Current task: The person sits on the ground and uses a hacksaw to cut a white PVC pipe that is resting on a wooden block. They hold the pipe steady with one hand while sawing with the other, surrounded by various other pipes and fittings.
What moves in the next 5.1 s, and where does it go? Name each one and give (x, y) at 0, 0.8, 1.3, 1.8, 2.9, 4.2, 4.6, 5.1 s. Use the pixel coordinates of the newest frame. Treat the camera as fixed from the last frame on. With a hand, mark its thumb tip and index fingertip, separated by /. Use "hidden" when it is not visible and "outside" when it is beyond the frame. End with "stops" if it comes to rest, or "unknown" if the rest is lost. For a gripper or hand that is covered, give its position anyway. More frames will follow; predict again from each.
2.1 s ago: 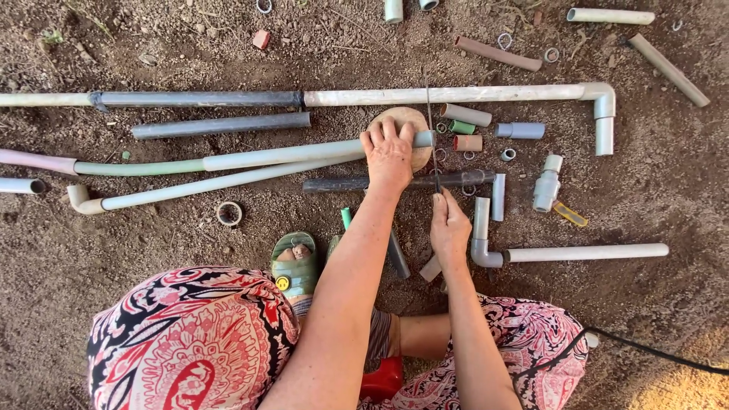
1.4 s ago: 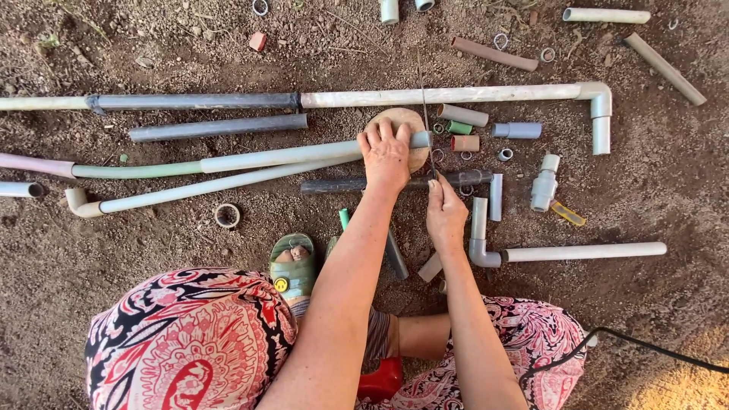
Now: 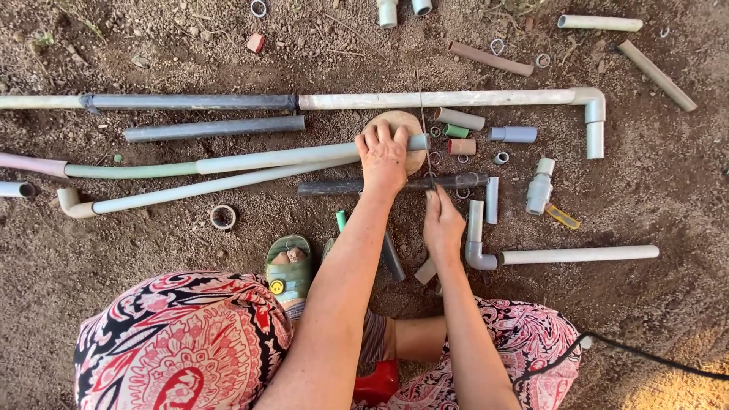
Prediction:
hand saw with black handle: (427, 154) (427, 152) (428, 175) (426, 138) (428, 140) (453, 212) (506, 245) (552, 247)
left hand: (395, 158)/(402, 134) (397, 157)/(403, 133) (395, 160)/(403, 134) (394, 162)/(402, 135) (395, 160)/(403, 135) (402, 175)/(402, 134) (414, 172)/(407, 153) (463, 268)/(469, 257)
right hand: (433, 193)/(435, 184) (429, 196)/(432, 185) (430, 221)/(436, 211) (427, 179)/(433, 170) (426, 183)/(432, 175) (442, 262)/(446, 255) (476, 291)/(468, 285) (510, 277)/(503, 277)

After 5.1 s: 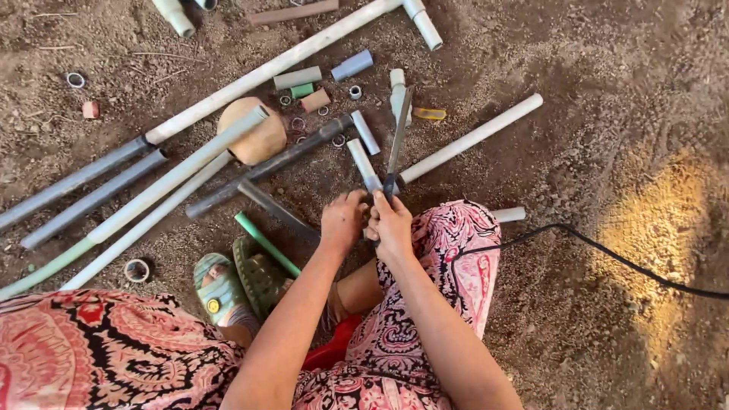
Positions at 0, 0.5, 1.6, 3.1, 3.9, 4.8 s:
hand saw with black handle: (396, 148) (404, 141) (412, 149) (412, 147) (407, 144) (390, 170)
grey pipe with elbow fitting: (367, 171) (349, 171) (373, 204) (379, 181) stops
short bright green pipe: (268, 245) (268, 245) (268, 245) (255, 249) (283, 204) (313, 218)
left hand: (364, 208)/(363, 195) (367, 208)/(360, 198) (350, 222)/(350, 211) (279, 218)/(261, 210) (287, 214)/(271, 189) (284, 186)/(282, 189)
right hand: (377, 193)/(374, 197) (382, 193)/(376, 194) (385, 182)/(390, 192) (382, 185)/(385, 193) (378, 188)/(382, 194) (384, 171)/(387, 173)

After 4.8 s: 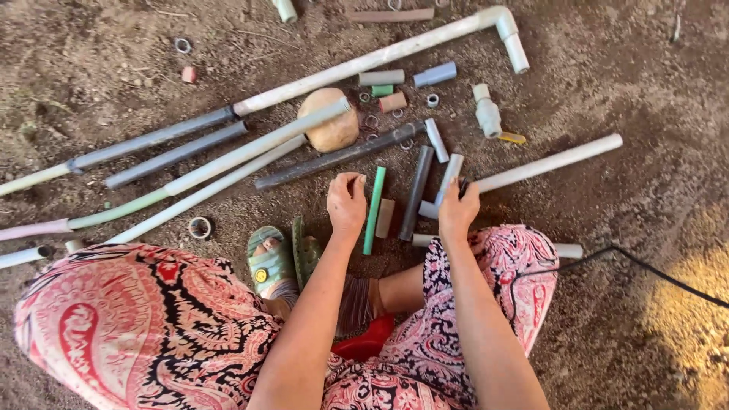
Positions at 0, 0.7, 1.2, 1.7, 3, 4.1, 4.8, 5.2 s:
hand saw with black handle: (462, 182) (364, 147) (359, 146) (357, 156) (348, 144) (347, 140) (345, 137) (332, 111)
left hand: (359, 176)/(356, 178) (331, 120)/(317, 109) (342, 155)/(314, 107) (339, 152)/(310, 107) stops
right hand: (457, 182)/(458, 185) (386, 192)/(386, 178) (386, 192)/(384, 182) (381, 194)/(381, 185) (368, 185)/(372, 172) (364, 184)/(369, 170) (361, 179)/(366, 164) (347, 153)/(354, 139)

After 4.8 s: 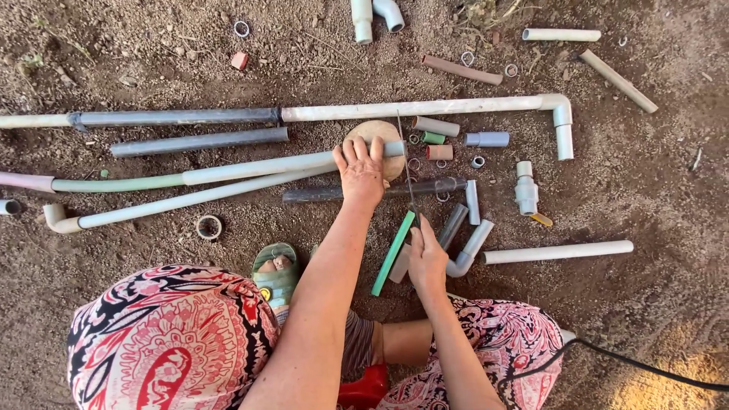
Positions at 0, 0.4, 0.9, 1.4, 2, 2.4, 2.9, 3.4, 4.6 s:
hand saw with black handle: (409, 182) (404, 153) (405, 171) (404, 143) (411, 190) (401, 133) (410, 189) (403, 131) (411, 171)
right hand: (416, 230)/(421, 214) (409, 199)/(415, 185) (408, 221)/(416, 202) (406, 184)/(414, 169) (417, 243)/(423, 224) (402, 179)/(410, 162) (416, 243)/(422, 222) (414, 176)/(417, 161) (420, 216)/(426, 200)

